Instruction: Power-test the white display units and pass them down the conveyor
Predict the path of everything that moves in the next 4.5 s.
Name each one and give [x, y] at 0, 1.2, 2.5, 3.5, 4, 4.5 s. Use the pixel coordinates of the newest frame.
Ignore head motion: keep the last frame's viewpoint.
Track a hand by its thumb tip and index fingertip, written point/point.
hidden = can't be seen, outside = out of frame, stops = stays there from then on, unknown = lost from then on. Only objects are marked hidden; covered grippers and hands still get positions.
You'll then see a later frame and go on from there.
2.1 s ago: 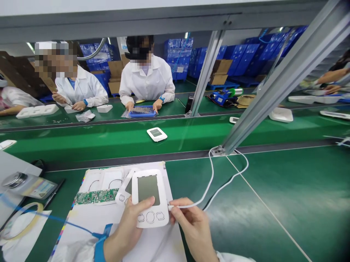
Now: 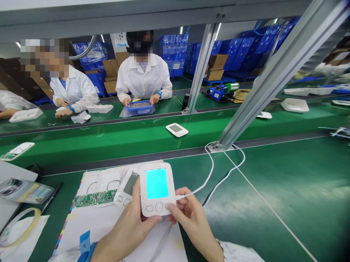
white display unit: [157, 189] [158, 189] [157, 190] [157, 191] [149, 181] [155, 187]
white power cable: [211, 172] [211, 173] [209, 173] [211, 174] [210, 174] [217, 176]
left hand: [157, 213]/[143, 173] [158, 213]/[145, 173] [157, 207]/[144, 175] [158, 207]/[143, 176] [147, 185]/[144, 171] [151, 189]/[148, 173]
right hand: [169, 201]/[174, 200] [168, 202]/[174, 200] [168, 204]/[171, 202] [170, 203]/[172, 201] [180, 194]/[176, 208] [179, 195]/[180, 215]

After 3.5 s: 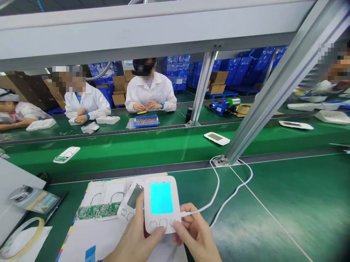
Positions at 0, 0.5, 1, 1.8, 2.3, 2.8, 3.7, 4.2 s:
white display unit: [162, 205] [153, 194] [157, 201] hidden hidden [173, 199] [167, 196] [165, 199]
white display unit: [67, 154] [67, 154] [67, 154] [67, 154] [91, 156] [102, 186] [110, 192] [110, 192]
white power cable: [217, 189] [216, 189] [224, 192] hidden hidden [218, 191] [224, 188] [223, 189]
left hand: [163, 222]/[149, 188] [153, 197]/[149, 183] [157, 202]/[154, 185] [134, 181]/[132, 164] [98, 155]/[96, 154] [101, 194]/[108, 192] [169, 220]/[161, 188] [167, 221]/[153, 185]
right hand: [175, 218]/[177, 217] [186, 209]/[182, 225] [184, 211]/[186, 233] unknown

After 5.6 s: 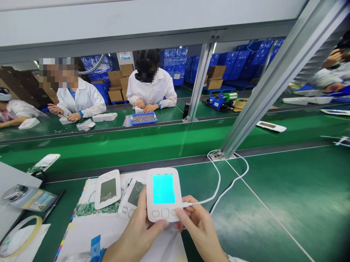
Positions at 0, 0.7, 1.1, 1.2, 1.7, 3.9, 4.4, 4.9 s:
white display unit: [164, 194] [132, 135] stops
white display unit: [133, 197] [138, 204] [158, 190] [160, 192] [161, 192] [162, 197] [168, 191] [173, 186]
white display unit: [45, 163] [45, 163] [45, 163] [45, 163] [45, 163] [45, 163] [92, 158] [117, 155]
white power cable: [219, 183] [211, 182] [216, 182] [214, 182] [220, 182] [216, 179] [218, 179] [220, 180]
left hand: [165, 216]/[155, 185] [137, 211]/[135, 200] [157, 193]/[160, 192] [159, 195]/[160, 192] [161, 196]/[161, 190] [166, 223]/[143, 180] [115, 161]/[113, 151] [125, 163]/[124, 158]
right hand: [177, 206]/[176, 210] [179, 207]/[174, 212] [185, 201]/[181, 204] [184, 201]/[180, 204] [182, 201]/[179, 204] [175, 208]/[177, 208] unknown

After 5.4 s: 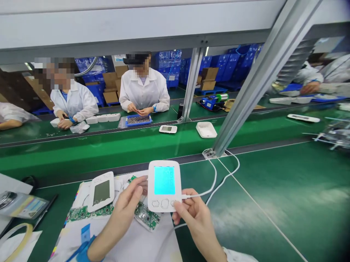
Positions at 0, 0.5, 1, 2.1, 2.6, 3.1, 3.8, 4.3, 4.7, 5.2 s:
white display unit: [165, 186] [158, 189] [157, 189] [155, 188] [154, 188] [144, 137] stops
white display unit: [147, 215] hidden hidden hidden hidden [154, 207] [148, 193] [150, 194] [151, 194] [149, 197]
white power cable: [215, 177] [212, 178] [211, 178] [209, 178] [208, 177] [211, 179] [206, 179] [212, 181] [210, 181] [209, 180]
left hand: [146, 190]/[153, 180] [160, 211]/[149, 183] [161, 213]/[150, 186] [157, 203]/[149, 187] [155, 201]/[149, 185] [153, 213]/[146, 183] [146, 194]/[155, 185] [155, 195]/[154, 181] [154, 196]/[154, 184] [156, 199]/[156, 188]
right hand: [174, 199]/[180, 199] [170, 204]/[176, 203] [169, 204]/[175, 204] [171, 203]/[171, 203] [174, 200]/[168, 204] [179, 193]/[169, 199] [179, 200]/[174, 202] [173, 202]/[169, 206] [172, 204]/[170, 206] [168, 207]/[166, 204]

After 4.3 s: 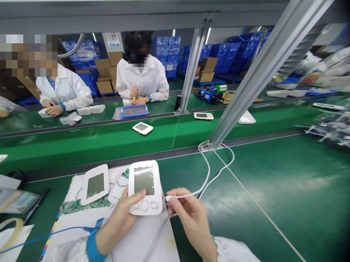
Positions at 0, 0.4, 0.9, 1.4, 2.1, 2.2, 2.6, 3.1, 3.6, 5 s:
white display unit: [145, 188] [145, 188] [143, 192] [151, 188] [152, 189] stops
left hand: [150, 189]/[149, 174] [149, 189]/[149, 177] [151, 193]/[151, 181] [152, 208]/[141, 176] [151, 213]/[142, 178] [152, 213]/[144, 179] [152, 213]/[143, 180] [152, 214]/[144, 183] stops
right hand: [168, 196]/[164, 199] [168, 197]/[165, 199] [163, 200]/[161, 197] [165, 198]/[167, 198] [165, 200]/[168, 199] [165, 200]/[168, 199] [165, 200]/[168, 199] [165, 200]/[169, 200] [164, 201]/[168, 199] [163, 202]/[169, 200]

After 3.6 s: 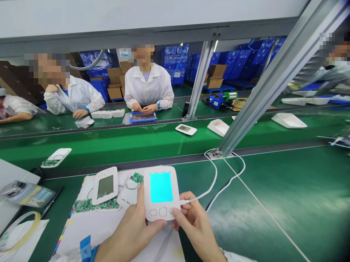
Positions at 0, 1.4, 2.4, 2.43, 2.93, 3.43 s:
white display unit: [162, 193] [163, 194] [130, 148] stops
white display unit: [130, 190] [130, 190] [130, 190] [130, 190] [144, 195] [155, 198]
white power cable: [215, 178] [216, 178] [214, 183] [213, 184] [207, 179] [208, 183]
left hand: [161, 218]/[153, 185] [162, 219]/[152, 187] [129, 165]/[128, 155] [127, 164]/[124, 153] [146, 208]/[151, 182] [151, 192]/[153, 173]
right hand: [173, 205]/[177, 205] [173, 206]/[178, 205] [178, 200]/[168, 206] [177, 200]/[168, 206] [169, 212]/[160, 210] [178, 207]/[162, 210]

